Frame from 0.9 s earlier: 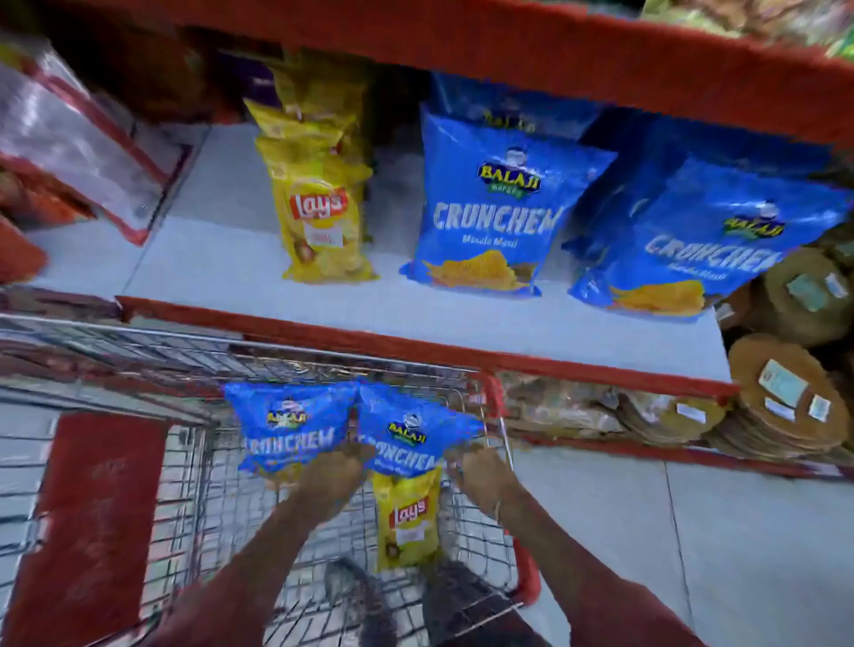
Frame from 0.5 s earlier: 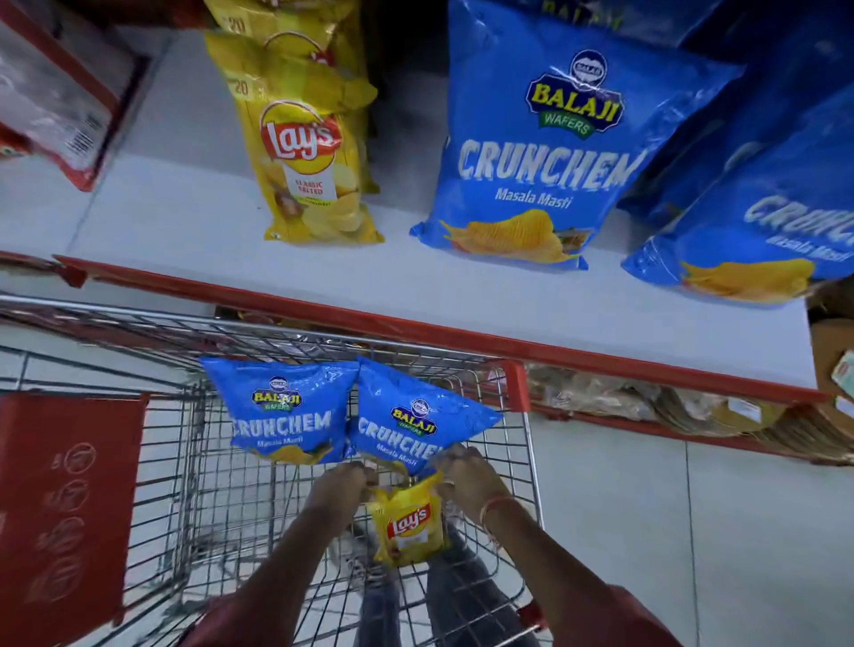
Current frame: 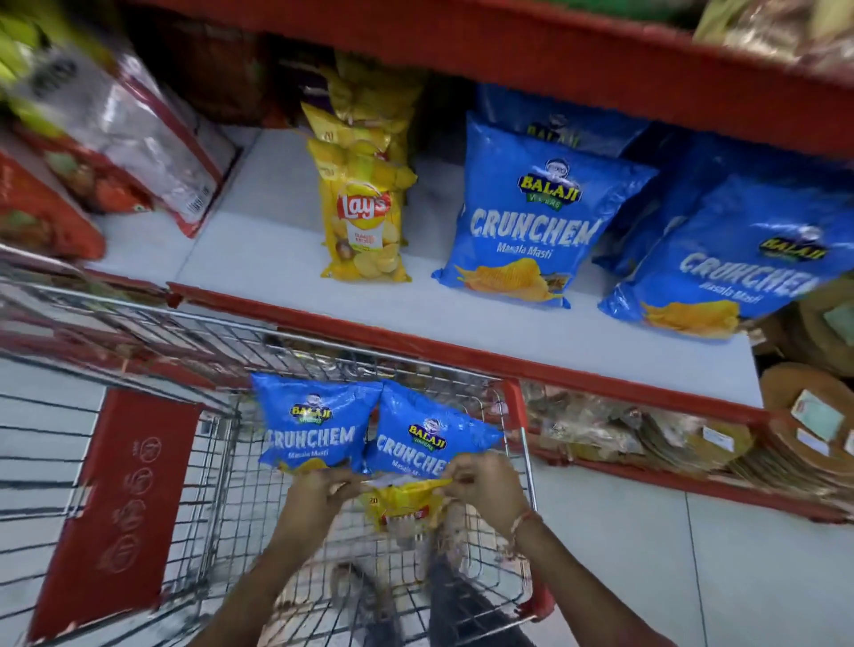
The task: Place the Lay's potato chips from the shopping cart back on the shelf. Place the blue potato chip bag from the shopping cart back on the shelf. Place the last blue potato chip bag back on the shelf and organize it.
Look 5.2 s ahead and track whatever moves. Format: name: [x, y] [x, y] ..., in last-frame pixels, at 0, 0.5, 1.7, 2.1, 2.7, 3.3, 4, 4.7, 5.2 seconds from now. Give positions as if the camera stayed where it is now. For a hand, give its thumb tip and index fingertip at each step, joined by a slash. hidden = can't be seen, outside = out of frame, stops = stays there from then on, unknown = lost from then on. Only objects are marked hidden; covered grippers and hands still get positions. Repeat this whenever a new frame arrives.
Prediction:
yellow Lay's chip bag: [404, 508] [389, 318] [391, 264] stops
blue Balaji Crunchem chip bag: [424, 440] [424, 440] [424, 445] [414, 468] [459, 439] [625, 302] [581, 308] stops
blue Balaji Crunchem chip bag: [312, 424] [312, 424] [312, 424] [312, 424] [312, 424] [312, 424] [312, 424] [292, 447] [421, 452]
left hand: [365, 491]/[371, 488] [335, 277]/[341, 268] [386, 410]/[411, 373] [375, 426]/[389, 412] [388, 356]/[398, 356] [559, 192]/[563, 200] [310, 355]/[306, 351] [251, 414]/[260, 405] [367, 404]/[362, 398]
right hand: [437, 496]/[444, 487] [445, 296]/[454, 285] [479, 431]/[482, 434] [484, 465]/[479, 464] [566, 415]/[570, 419] [770, 238]/[798, 247] [393, 412]/[398, 382] [355, 426]/[357, 424] [527, 427]/[518, 419]

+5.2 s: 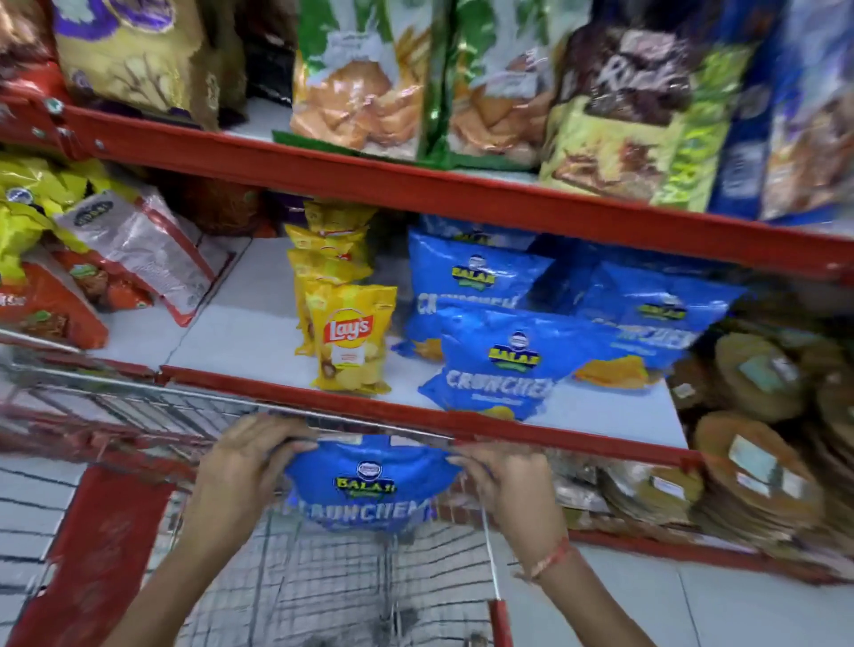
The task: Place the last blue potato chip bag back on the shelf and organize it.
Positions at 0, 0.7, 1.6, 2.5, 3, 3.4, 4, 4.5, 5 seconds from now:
yellow Lay's chip bag: [351, 336] [351, 336] [351, 336] [309, 339] stops
blue Balaji Crunchem chip bag: [507, 365] [507, 365] [507, 365] [507, 365] [507, 365] [504, 364] [461, 355] [453, 351] [453, 351]
blue Balaji Crunchem chip bag: [366, 488] [711, 408] [670, 389] [670, 389] [670, 389] [670, 389] [670, 389] [660, 391] [629, 386]
left hand: [316, 442]/[316, 443] [678, 338]/[662, 340] [392, 285]/[378, 280] [250, 315]/[264, 288] [447, 291]/[437, 240] [458, 297]/[461, 300] [450, 287]/[432, 273] [644, 339]/[634, 295] [595, 311]/[593, 312]
right hand: [457, 463]/[450, 456] [843, 365]/[841, 357] [488, 290]/[499, 259] [353, 289]/[347, 282] [456, 311]/[479, 255] [568, 324]/[570, 304] [526, 322]/[535, 283] [707, 355]/[735, 304] [750, 347]/[714, 327]

